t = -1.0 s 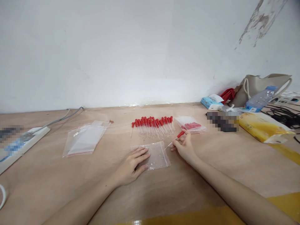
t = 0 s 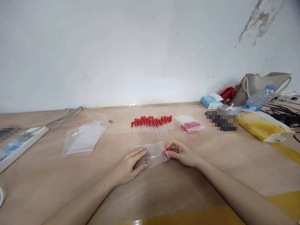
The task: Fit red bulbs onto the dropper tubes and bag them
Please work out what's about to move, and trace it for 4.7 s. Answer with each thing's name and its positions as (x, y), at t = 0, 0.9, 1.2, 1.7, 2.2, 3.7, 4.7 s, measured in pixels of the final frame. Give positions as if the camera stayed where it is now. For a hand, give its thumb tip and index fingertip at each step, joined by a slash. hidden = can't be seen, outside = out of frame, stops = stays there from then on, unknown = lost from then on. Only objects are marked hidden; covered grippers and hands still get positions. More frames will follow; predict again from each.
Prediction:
dropper with red bulb: (160, 154) (157, 160) stops
dropper with red bulb: hidden hidden (172, 124) (173, 123) (180, 137) (155, 156) (155, 156)
left hand: (145, 164)/(149, 150) (142, 163)/(150, 158) (141, 162)/(150, 157) (143, 163)/(150, 157) (145, 167)/(151, 157) (143, 162)/(151, 155) (143, 162)/(150, 152)
right hand: (167, 154)/(170, 150) (170, 138)/(169, 144) (174, 122)/(173, 118) (171, 123)/(173, 118) (180, 133)/(184, 130) unknown

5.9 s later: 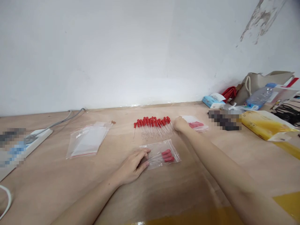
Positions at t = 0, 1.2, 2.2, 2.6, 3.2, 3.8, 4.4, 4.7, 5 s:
dropper with red bulb: (176, 127) (164, 149) (161, 151) (161, 151) (161, 151) hidden hidden hidden hidden
dropper with red bulb: hidden hidden (173, 126) (179, 126) (174, 139) (167, 146) (162, 148) hidden hidden
left hand: (147, 163)/(148, 162) (148, 163)/(152, 150) (148, 163)/(155, 157) (148, 164)/(155, 157) (147, 164)/(155, 157) (148, 163)/(154, 151) (149, 162)/(154, 150) (148, 162)/(154, 150) (148, 163)/(154, 152)
right hand: (175, 124)/(176, 120) (170, 149)/(167, 149) (171, 125)/(172, 123) (176, 129)/(182, 116) (179, 135)/(180, 133) (173, 147)/(175, 143) (169, 146)/(170, 145) (169, 144)/(167, 142) (169, 146)/(169, 140)

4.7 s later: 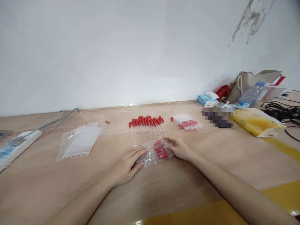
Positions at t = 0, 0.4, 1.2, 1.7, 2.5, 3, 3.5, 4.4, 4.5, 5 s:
clear zip bag: (154, 152) (153, 152) (167, 129) (180, 123) stops
clear zip bag: (81, 140) (81, 140) (81, 140) (80, 140) (81, 140) (144, 175) (147, 169) (148, 157) stops
dropper with red bulb: (172, 124) (172, 124) (172, 124) (172, 124) (170, 122) (167, 123) (171, 120) (164, 142) (161, 147) (158, 154)
left hand: (142, 162)/(148, 150) (142, 163)/(149, 152) (139, 156)/(141, 142) (110, 139)/(100, 132) (96, 138)/(96, 139) (137, 166)/(147, 174) (149, 175)/(153, 161) (146, 166)/(149, 149) (147, 166)/(150, 150) (146, 166)/(150, 153)
right hand: (163, 144)/(161, 142) (164, 145)/(163, 139) (182, 126)/(180, 128) (180, 124)/(184, 125) (171, 123)/(170, 120) (167, 122)/(168, 120) (170, 118)/(174, 112) (165, 140)/(169, 134) (164, 148)/(167, 142) (162, 157)/(164, 152)

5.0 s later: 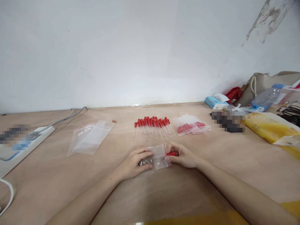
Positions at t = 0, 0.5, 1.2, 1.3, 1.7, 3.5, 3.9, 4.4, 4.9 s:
clear zip bag: (155, 158) (160, 156) stops
dropper with red bulb: (165, 155) (162, 157) (159, 160) stops
dropper with red bulb: hidden hidden (170, 126) (170, 126) hidden (158, 156) stops
dropper with red bulb: hidden hidden hidden hidden hidden hidden (179, 128) (184, 136) (177, 142)
left hand: (152, 167)/(156, 154) (147, 168)/(152, 156) (145, 165)/(151, 157) (145, 164)/(151, 157) (145, 164)/(151, 159) (148, 166)/(151, 155) stops
right hand: (169, 159)/(171, 154) (175, 158)/(167, 151) (173, 135)/(173, 135) (173, 132)/(173, 132) unknown

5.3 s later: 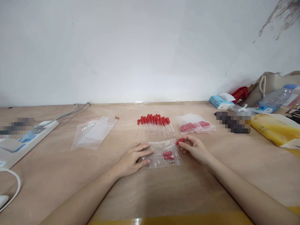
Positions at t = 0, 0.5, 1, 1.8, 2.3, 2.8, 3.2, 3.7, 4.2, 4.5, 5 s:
dropper with red bulb: (173, 144) (160, 151) (160, 152) (160, 152) (160, 152) hidden hidden hidden hidden hidden hidden
dropper with red bulb: hidden hidden (172, 125) (188, 133) (183, 140) (170, 146) (161, 150) (160, 149) (160, 149) (160, 149) hidden
dropper with red bulb: hidden hidden hidden hidden hidden hidden (171, 127) (171, 126) (190, 131) (180, 137) (172, 142)
left hand: (150, 161)/(154, 150) (150, 162)/(154, 148) (150, 162)/(152, 155) (149, 160)/(155, 152) (149, 160)/(154, 153) (149, 160)/(153, 144) (149, 160)/(153, 146) (149, 160)/(154, 150) (150, 160)/(154, 151) (150, 160)/(154, 150) (150, 160)/(153, 144)
right hand: (180, 143)/(179, 140) (175, 147)/(171, 146) (171, 125)/(172, 123) (184, 132)/(193, 122) (182, 137)/(192, 133) (177, 144)/(178, 142) (174, 145)/(171, 147) (170, 125)/(171, 120) (188, 128)/(195, 120) (183, 133)/(187, 131) (176, 140)/(179, 139)

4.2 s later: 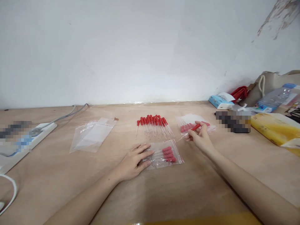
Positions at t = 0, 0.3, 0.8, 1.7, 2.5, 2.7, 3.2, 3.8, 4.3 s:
clear zip bag: (164, 154) (164, 155) (163, 154) (161, 153) (161, 153) (161, 153) (161, 152) (165, 155) (187, 123)
dropper with red bulb: (190, 131) (181, 138) (172, 143) (160, 148) hidden hidden hidden hidden hidden
left hand: (150, 162)/(154, 152) (150, 162)/(154, 152) (150, 162)/(153, 146) (150, 161)/(154, 146) (150, 162)/(155, 149) unknown
right hand: (188, 129)/(195, 121) (183, 134)/(187, 132) (177, 141)/(180, 140) (172, 140)/(172, 146) (171, 143)/(175, 146) (172, 142)/(175, 145) (173, 142)/(176, 145) (170, 147)/(170, 147) (196, 121)/(197, 122)

